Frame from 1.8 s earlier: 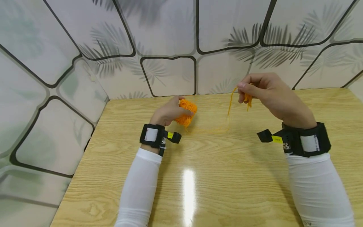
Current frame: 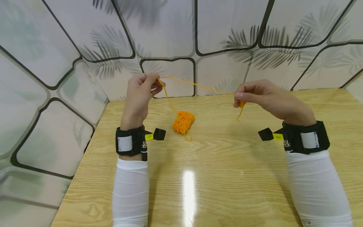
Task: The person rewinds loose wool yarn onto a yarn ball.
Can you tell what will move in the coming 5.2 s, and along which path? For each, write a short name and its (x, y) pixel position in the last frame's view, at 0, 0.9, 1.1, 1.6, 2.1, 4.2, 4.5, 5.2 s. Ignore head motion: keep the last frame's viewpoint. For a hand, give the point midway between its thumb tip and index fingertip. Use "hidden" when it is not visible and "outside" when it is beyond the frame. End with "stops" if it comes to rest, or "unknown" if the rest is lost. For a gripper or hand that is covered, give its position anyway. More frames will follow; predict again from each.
orange yarn ball: (183, 122) (183, 122) (183, 122) (183, 122) (183, 122) (183, 122) (188, 117) (201, 101)
left hand: (160, 77) (218, 108) (213, 104) (166, 71) (144, 67) unknown
right hand: (237, 100) (224, 107) (224, 108) (230, 112) (245, 102) (257, 94) (240, 97) (208, 97)

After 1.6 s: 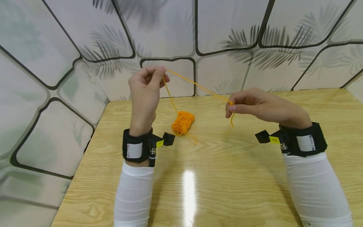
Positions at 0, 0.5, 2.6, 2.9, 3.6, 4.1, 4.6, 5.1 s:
orange yarn ball: (183, 123) (183, 123) (183, 123) (188, 117) (202, 101) (207, 88) (189, 76) (192, 75)
left hand: (166, 71) (144, 67) unknown
right hand: (230, 112) (246, 102) (257, 94) (240, 97) (208, 97) (209, 90) (210, 101) (209, 111)

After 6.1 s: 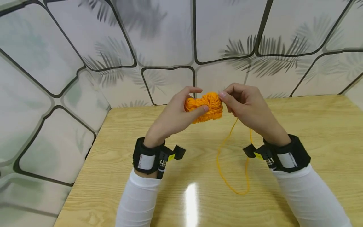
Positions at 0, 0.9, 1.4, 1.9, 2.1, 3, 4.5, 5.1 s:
orange yarn ball: (205, 107) (201, 103) (197, 97) (195, 99) (197, 101) (191, 88) (206, 112) (205, 107)
left hand: (205, 100) (204, 102) (199, 95) (199, 95) (200, 96) (187, 78) (211, 111) (205, 106)
right hand: (221, 100) (230, 90) (229, 91) (224, 93) (221, 96) (199, 126) (224, 101) (230, 99)

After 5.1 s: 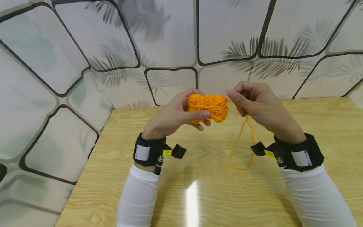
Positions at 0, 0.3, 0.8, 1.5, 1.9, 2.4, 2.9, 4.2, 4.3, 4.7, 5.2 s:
orange yarn ball: (208, 108) (207, 105) (207, 110) (200, 106) (205, 104) (202, 108) (191, 97) (198, 100) (199, 100) (191, 99) (193, 96)
left hand: (208, 106) (207, 100) (207, 104) (205, 101) (204, 97) (204, 101) (194, 91) (201, 98) (202, 98) (196, 97) (195, 91)
right hand: (232, 99) (233, 99) (232, 100) (232, 100) (236, 97) (239, 95) (238, 100) (214, 106) (212, 109) (229, 99) (223, 106)

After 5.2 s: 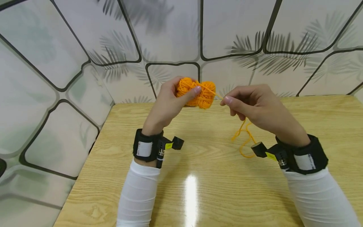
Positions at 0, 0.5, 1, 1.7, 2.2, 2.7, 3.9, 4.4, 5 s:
orange yarn ball: (196, 93) (197, 92) (201, 90) (213, 111) (205, 91) (204, 85) (205, 84) (203, 83) (210, 89)
left hand: (198, 87) (196, 81) (198, 86) (216, 108) (201, 88) (197, 81) (205, 79) (201, 74) (209, 82)
right hand: (227, 104) (216, 115) (228, 106) (225, 103) (216, 107) (218, 106) (215, 106) (213, 110) (222, 110)

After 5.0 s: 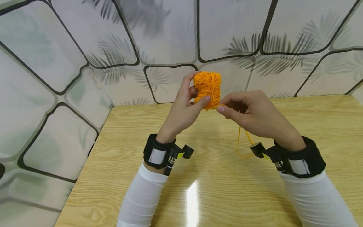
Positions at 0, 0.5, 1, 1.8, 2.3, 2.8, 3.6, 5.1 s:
orange yarn ball: (207, 90) (217, 102) (212, 86) (206, 85) (194, 78) (217, 104) (225, 113) (202, 100)
left hand: (205, 84) (217, 93) (207, 81) (205, 81) (195, 75) (217, 102) (222, 107) (207, 97)
right hand: (219, 111) (234, 97) (224, 99) (217, 125) (214, 133) (237, 101) (236, 95) (231, 115)

